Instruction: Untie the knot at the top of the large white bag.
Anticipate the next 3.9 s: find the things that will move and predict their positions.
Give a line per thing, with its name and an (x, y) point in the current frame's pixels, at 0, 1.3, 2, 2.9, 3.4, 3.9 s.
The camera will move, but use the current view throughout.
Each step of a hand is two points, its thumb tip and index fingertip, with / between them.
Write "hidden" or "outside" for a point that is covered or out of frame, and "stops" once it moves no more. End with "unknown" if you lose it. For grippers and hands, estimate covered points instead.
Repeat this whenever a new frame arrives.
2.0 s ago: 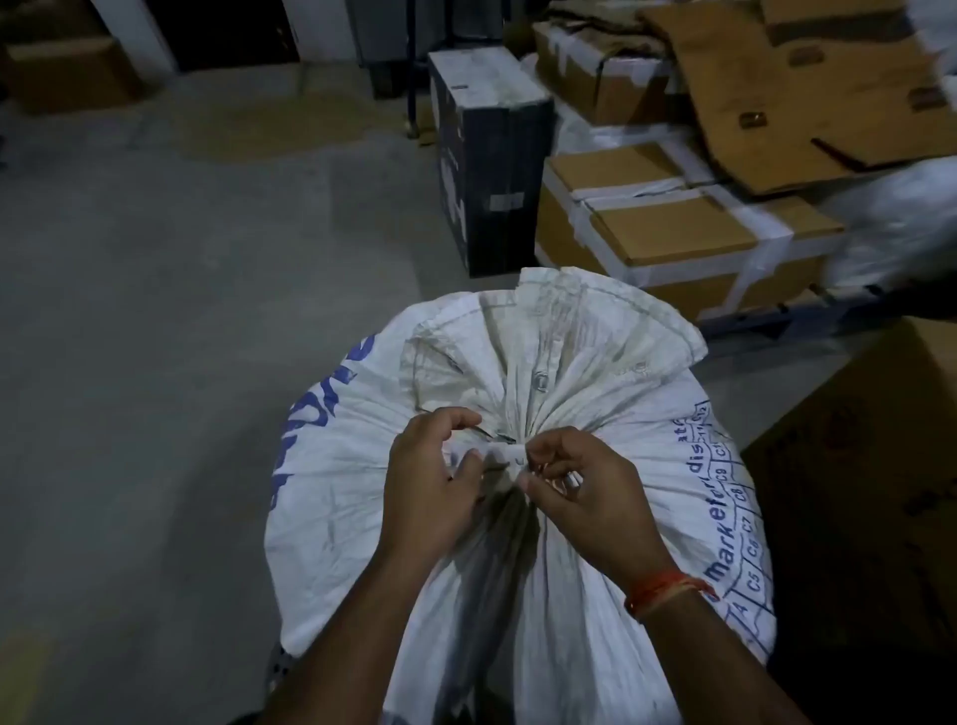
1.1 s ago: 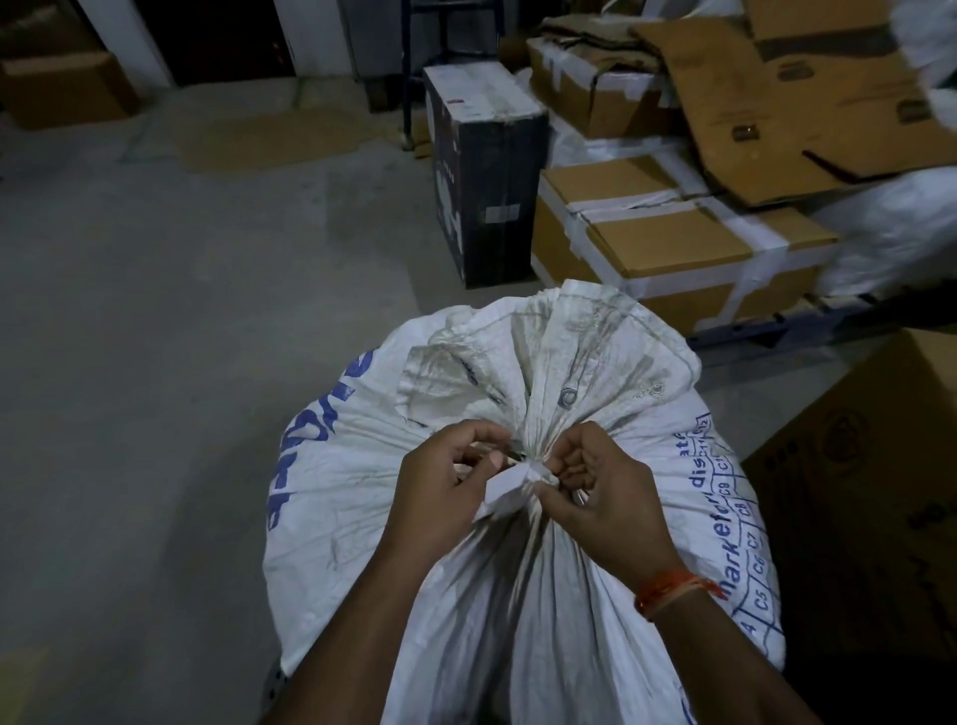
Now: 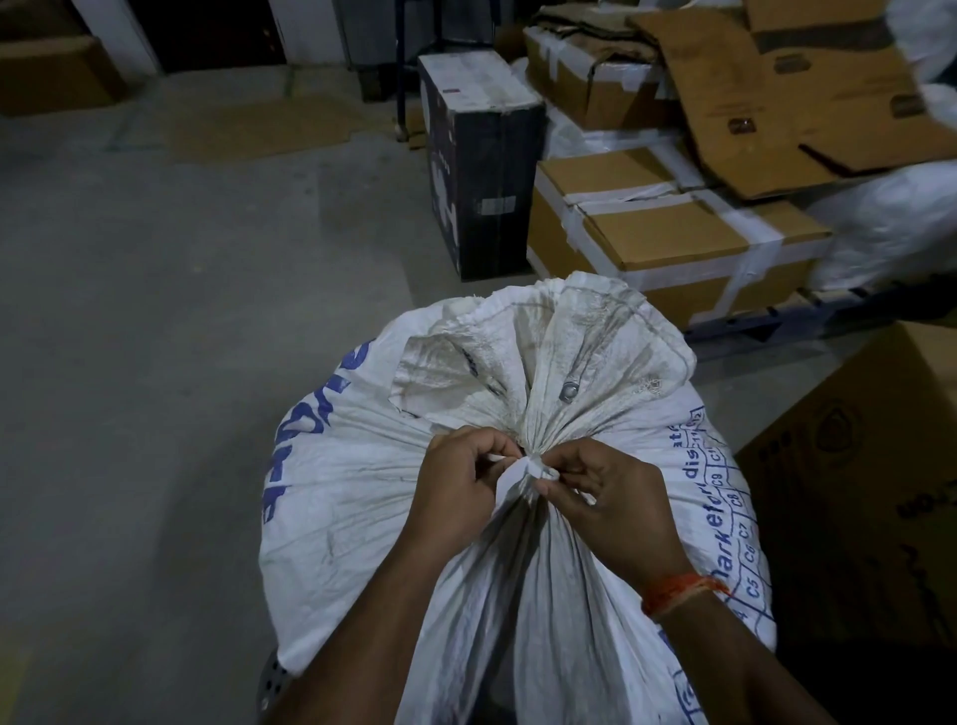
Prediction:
left hand: (522, 460)/(520, 458) (476, 479)/(509, 465) (509, 470)/(524, 474) stops

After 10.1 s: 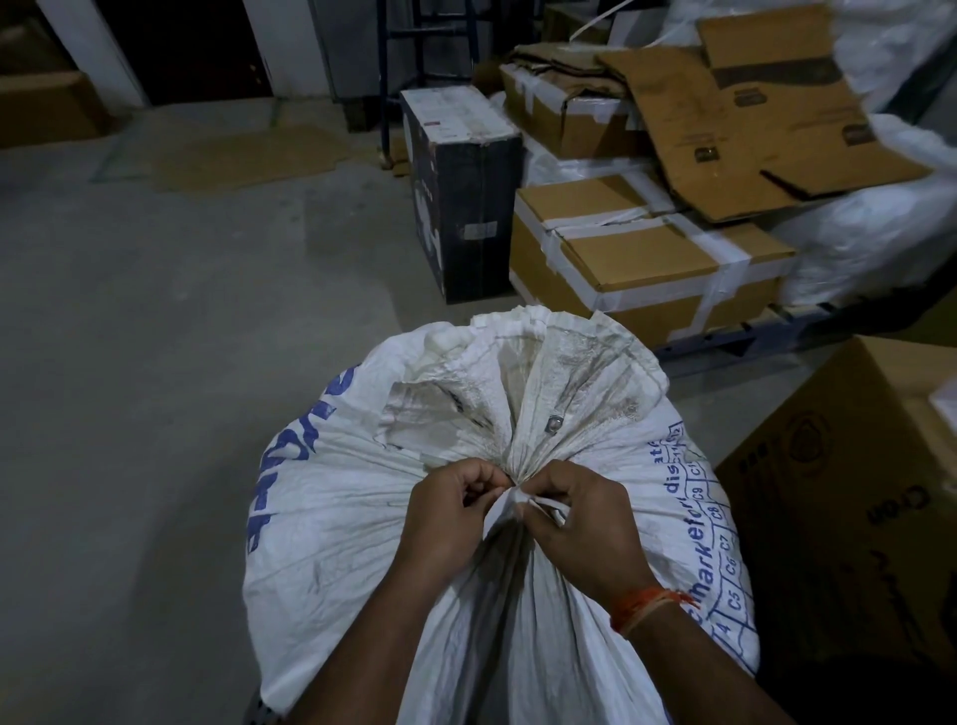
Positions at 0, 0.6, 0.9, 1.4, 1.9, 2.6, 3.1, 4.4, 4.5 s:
right hand: (521, 502)/(526, 498) (523, 504)/(527, 498) (517, 498)/(530, 494) (523, 520)/(531, 530) (537, 517)/(554, 508) (528, 509)/(539, 516) (521, 505)/(533, 513) (533, 509)/(534, 506) (531, 506)/(532, 505)

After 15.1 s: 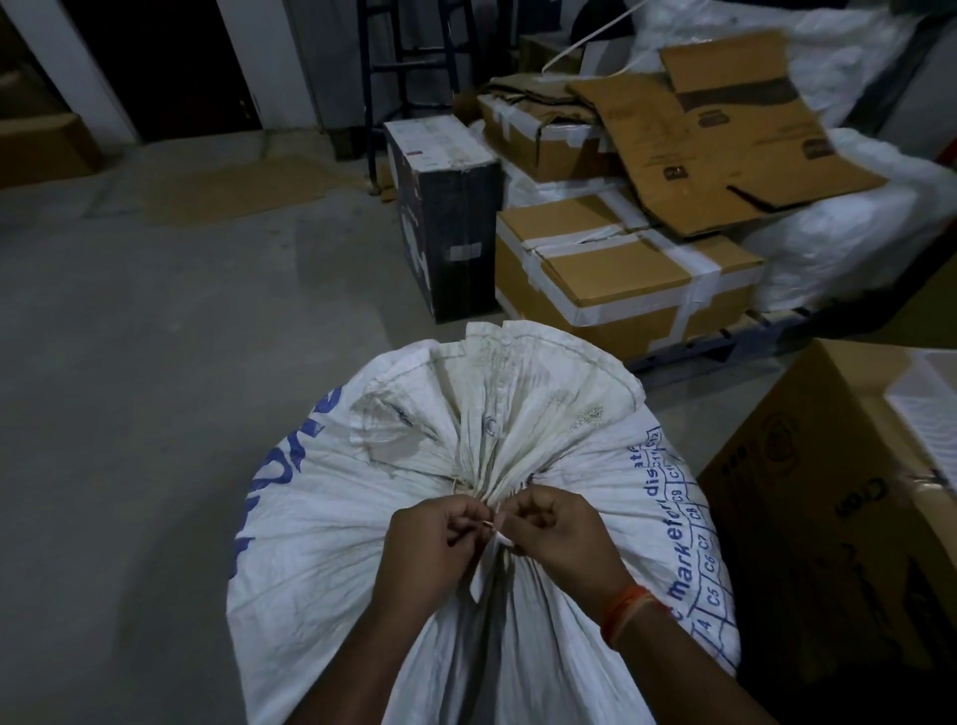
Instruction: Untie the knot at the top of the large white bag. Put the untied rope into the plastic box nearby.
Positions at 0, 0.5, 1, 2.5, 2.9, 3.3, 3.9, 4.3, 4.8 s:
white tie string: (492, 535) (556, 558) (623, 588) (642, 602) (808, 595) outside outside outside outside
clear plastic box with slotted insert: (927, 413) (927, 413) (927, 413) (927, 413) (927, 413) (927, 413) outside outside outside
left hand: (481, 533)/(491, 524) (518, 567)/(532, 553) (562, 555)/(558, 507) (536, 628)/(551, 608) (677, 546)/(668, 530) outside outside outside outside
right hand: (499, 520)/(505, 523) (593, 577)/(592, 581) (698, 683)/(708, 705) (718, 656)/(728, 672) (887, 671)/(883, 667) outside outside outside outside

